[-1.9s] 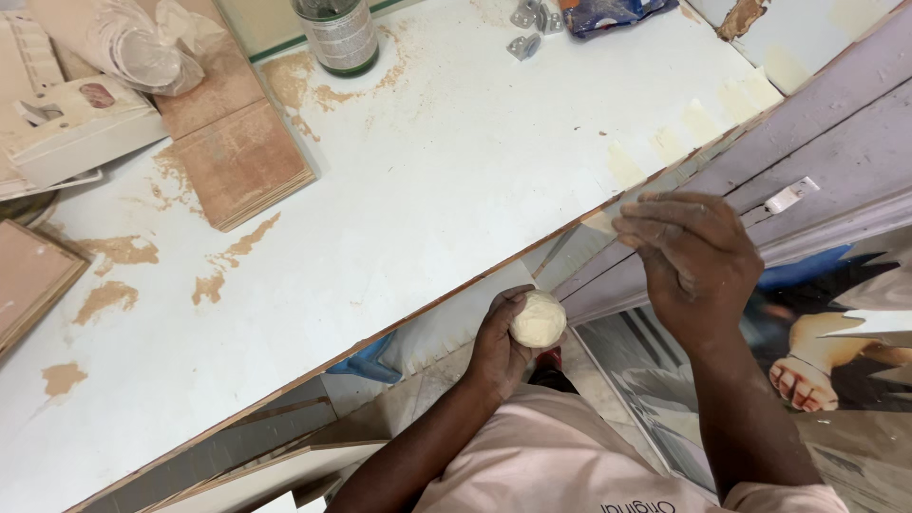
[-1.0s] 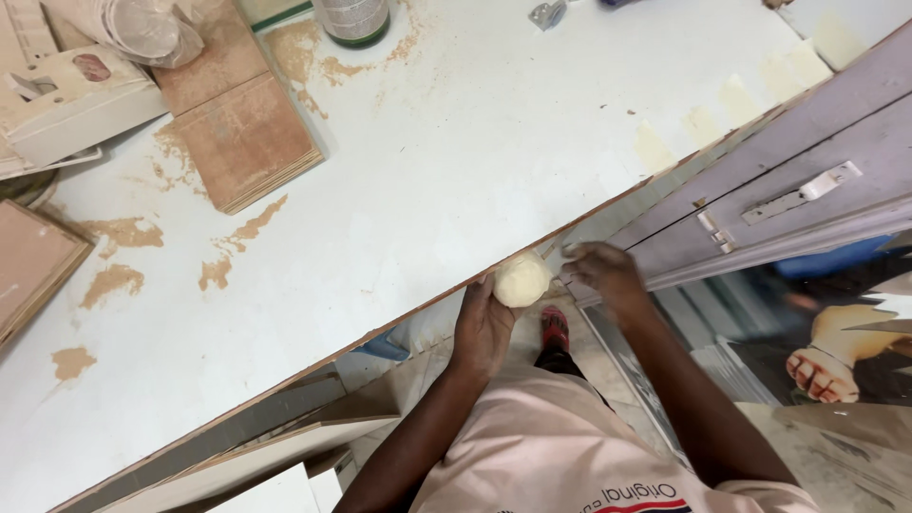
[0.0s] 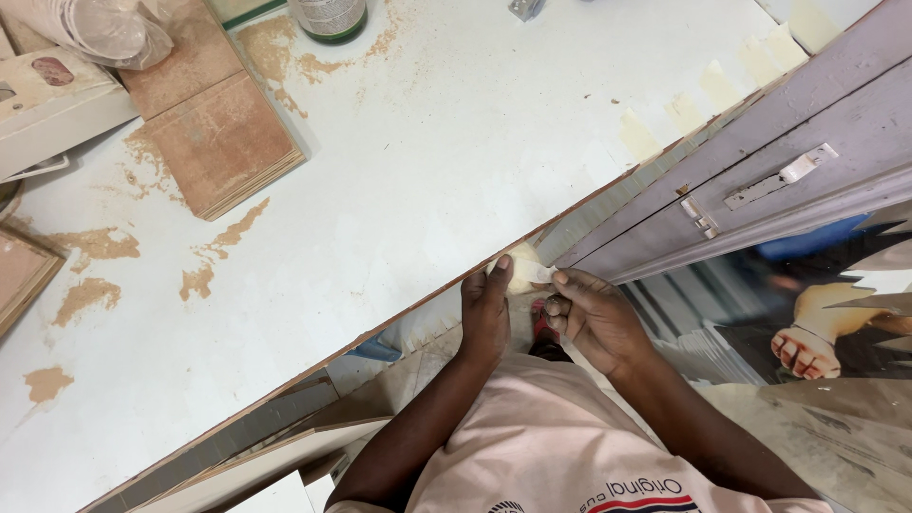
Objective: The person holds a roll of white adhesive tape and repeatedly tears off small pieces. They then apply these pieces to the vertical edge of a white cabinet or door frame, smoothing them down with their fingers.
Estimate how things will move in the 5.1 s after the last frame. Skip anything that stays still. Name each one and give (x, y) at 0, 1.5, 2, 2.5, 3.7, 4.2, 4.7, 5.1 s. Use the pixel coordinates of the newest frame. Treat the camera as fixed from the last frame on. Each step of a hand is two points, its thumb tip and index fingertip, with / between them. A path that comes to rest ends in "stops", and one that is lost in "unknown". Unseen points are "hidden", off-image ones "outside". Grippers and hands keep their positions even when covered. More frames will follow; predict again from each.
ball of cream masking tape: (519, 269) (538, 289) (537, 291) (543, 313) (547, 300) stops
strip of masking tape: (637, 135) (637, 135) (637, 135) (637, 135) (637, 135) (660, 133) (634, 125) (663, 161)
left hand: (503, 262)/(509, 246) (508, 250)/(525, 254) (494, 253)/(525, 242) (534, 263)/(544, 234) (524, 267)/(544, 268) stops
right hand: (561, 277)/(552, 279) (565, 283)/(545, 256) (581, 266)/(555, 262) (530, 307)/(539, 283) (668, 95)/(655, 91) (682, 95)/(681, 97) (628, 137)/(633, 96) (671, 161)/(690, 135)

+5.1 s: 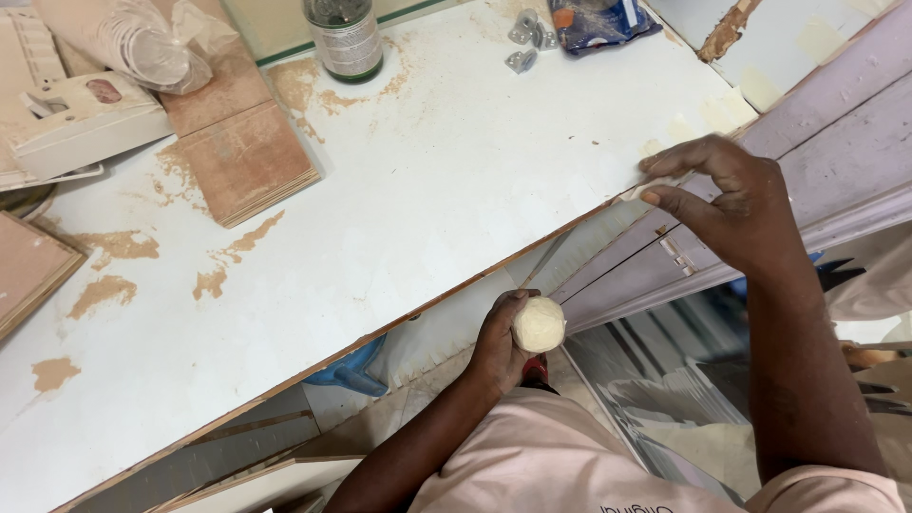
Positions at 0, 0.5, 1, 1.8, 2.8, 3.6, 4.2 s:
ball of cream masking tape: (537, 325) (539, 325) (530, 311) (508, 295) (521, 297) (543, 295) (533, 304)
strip of masking tape: (634, 191) (633, 197) (613, 215) (557, 264) (546, 297) hidden hidden
left hand: (519, 294)/(533, 295) (523, 296)/(534, 295) (507, 290)/(521, 283) (471, 285)/(489, 266) (515, 288)/(512, 271) (542, 296)/(533, 265) (525, 299)/(521, 273)
right hand: (644, 194)/(658, 172) (627, 211)/(643, 207) (597, 241)/(607, 243) (592, 278)/(585, 275) (579, 303)/(569, 301) (609, 301)/(572, 294) (581, 320)/(554, 299)

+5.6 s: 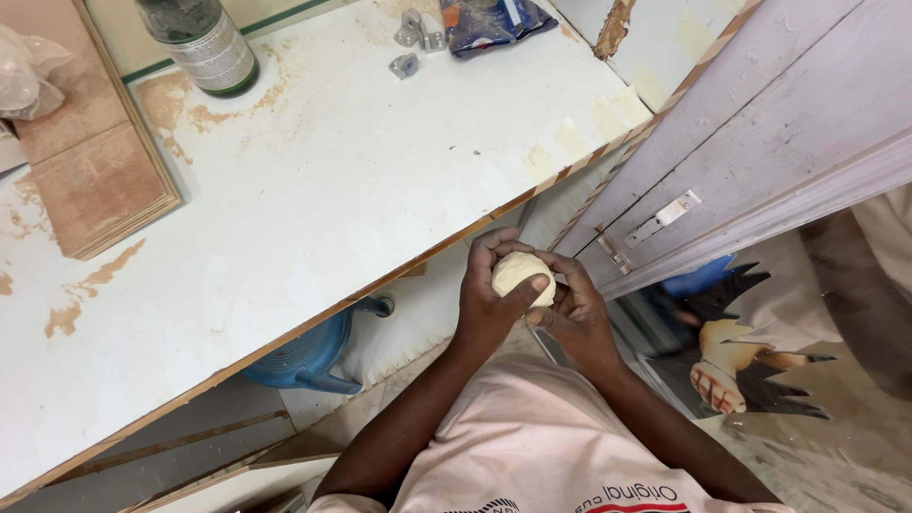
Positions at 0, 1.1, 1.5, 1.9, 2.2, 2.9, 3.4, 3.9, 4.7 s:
ball of cream masking tape: (523, 281) (524, 308) (513, 278) (522, 299) (523, 307) (520, 305) (513, 293) (494, 287) (508, 278)
strip of masking tape: (539, 162) (539, 162) (539, 162) (539, 162) (543, 169) (542, 167) (552, 191) (533, 218) (522, 290)
left hand: (543, 281)/(514, 234) (503, 259)/(520, 235) (475, 247)/(516, 245) (492, 285)/(519, 261) (497, 289)/(520, 270) (500, 295)/(515, 269) (500, 294)/(501, 264) (491, 295)/(477, 255) (522, 313)/(493, 246)
right hand: (530, 315)/(538, 256) (517, 351)/(512, 294) (514, 314)/(518, 255) (566, 155)/(560, 143) (550, 153)/(560, 146) (538, 185)/(538, 146) (561, 199)/(564, 189) (546, 240)/(540, 238) (563, 290)/(548, 291)

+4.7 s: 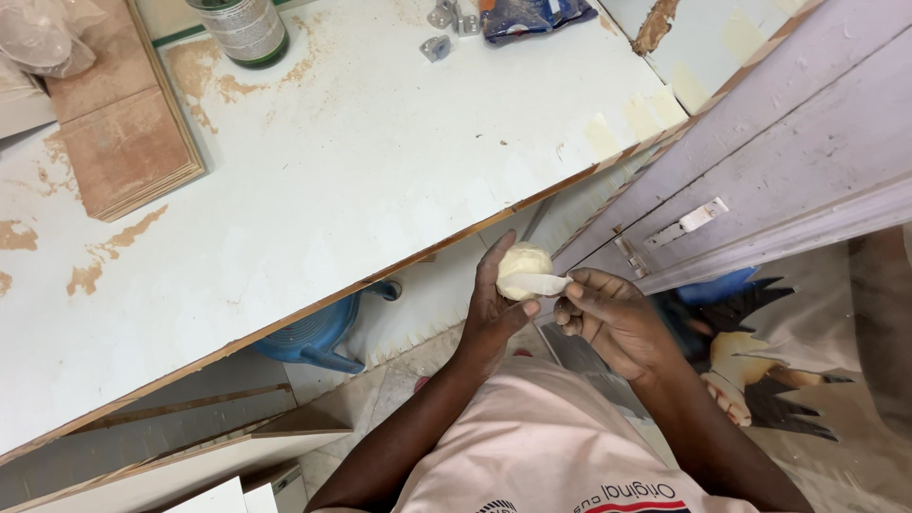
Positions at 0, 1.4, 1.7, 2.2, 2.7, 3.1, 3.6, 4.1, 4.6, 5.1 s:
ball of cream masking tape: (523, 271) (536, 271) (536, 273) (547, 278) (533, 290) (528, 297) (528, 311) (530, 312) (533, 294) (514, 275)
strip of masking tape: (536, 284) (571, 271) hidden hidden hidden hidden hidden hidden hidden hidden
strip of masking tape: (601, 137) (601, 137) (601, 137) (601, 137) (601, 137) (601, 137) (599, 142) (606, 144) (618, 162) (619, 168)
left hand: (536, 306)/(510, 238) (528, 277)/(522, 248) (514, 272)/(523, 247) (526, 275)/(537, 250) (508, 253)/(518, 256) (492, 252)/(525, 266) (491, 264)/(527, 280) (493, 266)/(528, 280) (512, 271)/(527, 260) (491, 255)/(508, 241)
right hand: (578, 286)/(563, 286) (574, 275)/(570, 275) (575, 275)/(560, 262) (569, 264)/(560, 250) (557, 278)/(550, 262) (635, 138)/(639, 128) (608, 124)/(616, 118) (600, 159)/(611, 106) (631, 165)/(637, 156) (641, 175)/(632, 171)

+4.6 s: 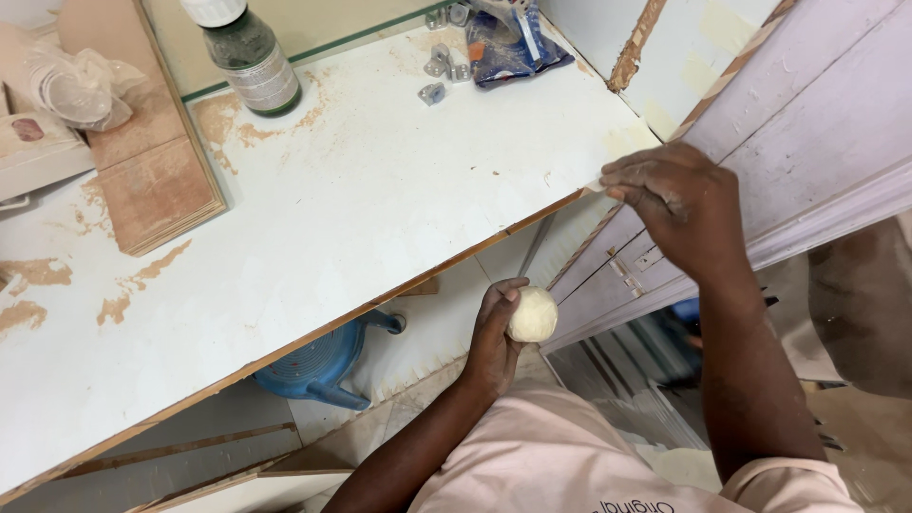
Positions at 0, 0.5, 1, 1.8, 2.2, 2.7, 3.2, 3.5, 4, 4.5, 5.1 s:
ball of cream masking tape: (532, 313) (512, 296) (497, 283) (500, 273) (504, 274) (511, 281) (511, 282) (515, 279) (513, 278) (526, 291) (528, 309)
strip of masking tape: (596, 185) (598, 193) (604, 198) (533, 295) (552, 285) (540, 287) (543, 288) (549, 283) (547, 287) hidden hidden
left hand: (510, 292)/(524, 282) (489, 277)/(505, 265) (470, 267)/(496, 258) (472, 267)/(483, 244) (489, 275)/(489, 253) (525, 289)/(500, 261) (513, 282)/(498, 257) (515, 280)/(500, 254) (501, 274)/(507, 254) (507, 281)/(528, 259) (535, 285)/(529, 290)
right hand: (608, 188)/(612, 179) (619, 196)/(610, 193) (621, 203)/(615, 204) (545, 290)/(539, 285) (589, 283)/(581, 284) (569, 288)/(564, 291) (564, 288)/(554, 291) (556, 285)/(546, 283) (546, 287)/(544, 275) (567, 286)/(542, 275) (522, 340)/(552, 299)

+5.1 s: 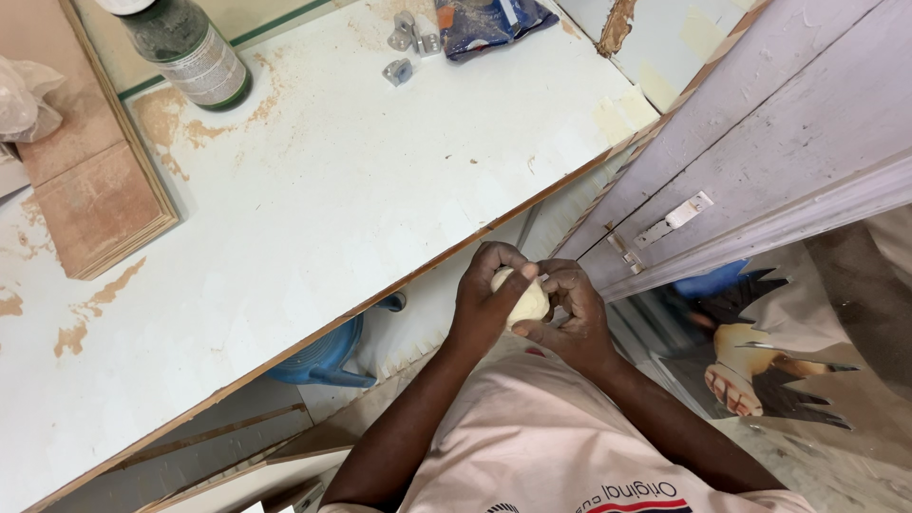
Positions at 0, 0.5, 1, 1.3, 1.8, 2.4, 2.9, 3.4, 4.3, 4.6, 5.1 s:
ball of cream masking tape: (522, 298) (533, 296) (543, 297) (552, 323) (545, 319) (541, 312) (541, 313) (547, 322) (540, 315) (552, 311) (536, 297)
strip of masking tape: (613, 123) (613, 123) (613, 123) (613, 123) (606, 116) (617, 122) (622, 123) (624, 132) (645, 157) (634, 164) (600, 191)
left hand: (528, 273)/(522, 277) (467, 258)/(535, 259) (512, 275)/(534, 253) (536, 299)/(558, 288) (532, 300)/(550, 286) (521, 293)/(542, 278) (520, 293)/(542, 279) (529, 298)/(549, 287) (519, 291)/(538, 281) (533, 284)/(553, 279) (510, 275)/(529, 265)
right hand: (516, 330)/(547, 286) (553, 316)/(563, 277) (579, 269)/(578, 259) (643, 139)/(633, 115) (633, 101)/(620, 83) (636, 120)/(645, 113) (631, 135)/(641, 70) (647, 126)/(645, 120) (676, 167)/(677, 172) (673, 180)/(658, 182) (620, 216)/(605, 197)

